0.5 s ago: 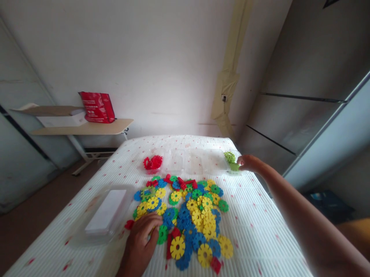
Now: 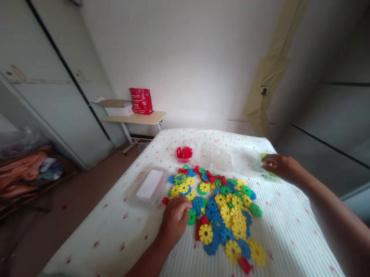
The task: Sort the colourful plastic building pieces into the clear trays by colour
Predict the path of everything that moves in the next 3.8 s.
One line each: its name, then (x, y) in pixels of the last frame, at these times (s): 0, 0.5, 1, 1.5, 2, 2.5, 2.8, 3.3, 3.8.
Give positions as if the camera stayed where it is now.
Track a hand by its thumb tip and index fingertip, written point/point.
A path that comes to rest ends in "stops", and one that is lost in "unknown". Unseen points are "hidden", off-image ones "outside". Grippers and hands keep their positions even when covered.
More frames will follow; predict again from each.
lime green flower-shaped disc: (178, 179) (178, 179) (179, 182) (279, 155) (270, 162) stops
left hand: (185, 208)/(191, 209) (174, 202)/(179, 201) (176, 202)/(180, 201) (180, 203)/(182, 202) (179, 203)/(183, 202) (185, 207)/(189, 200) (195, 213)/(191, 192) (208, 228)/(208, 203) (202, 200)/(205, 187)
right hand: (262, 167)/(260, 165) (184, 184)/(177, 179) (182, 188)/(175, 177) (282, 154)/(278, 152) (295, 160)/(292, 160) (276, 202)/(273, 198) (251, 211)/(250, 192) (230, 202)/(225, 191) (227, 180)/(217, 178)

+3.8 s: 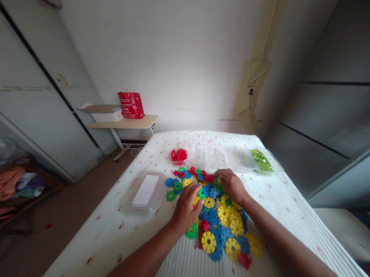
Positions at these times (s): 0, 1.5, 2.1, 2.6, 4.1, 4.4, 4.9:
lime green snowflake piece: hidden (212, 181) (214, 177) (213, 177) (253, 190) (254, 190) (260, 191)
left hand: (199, 200)/(201, 187) (192, 198)/(193, 185) stops
right hand: (223, 178)/(213, 177) (217, 182)/(210, 175) (214, 180)/(213, 174) (213, 181)/(212, 175) (258, 193)/(253, 184) (259, 194)/(256, 187) (270, 191)/(264, 189)

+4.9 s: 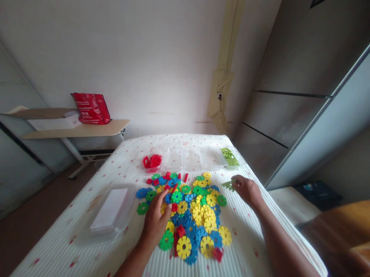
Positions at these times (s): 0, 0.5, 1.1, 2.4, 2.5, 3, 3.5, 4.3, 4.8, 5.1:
lime green snowflake piece: (229, 185) (225, 182) (223, 184) (231, 183) (232, 183) (234, 184) (233, 182) (230, 181) (231, 179) (241, 155)
right hand: (236, 184)/(232, 183) (228, 182)/(222, 175) (225, 187)/(223, 182) (236, 184)/(236, 189) (238, 183)/(236, 187) (247, 184)/(239, 183) (233, 186)/(236, 180) (232, 187)/(232, 178) (237, 184)/(235, 177) (245, 161)/(244, 157)

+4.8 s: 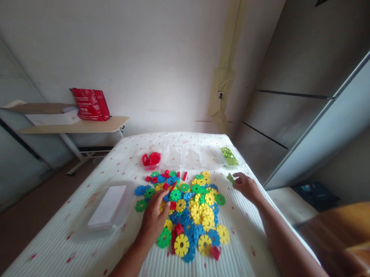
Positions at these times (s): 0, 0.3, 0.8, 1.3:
lime green snowflake piece: (231, 178) (241, 154) (233, 158) (230, 156)
right hand: (236, 183)/(234, 177) (245, 160)/(244, 156) (240, 157)/(238, 155) (235, 155)/(235, 155)

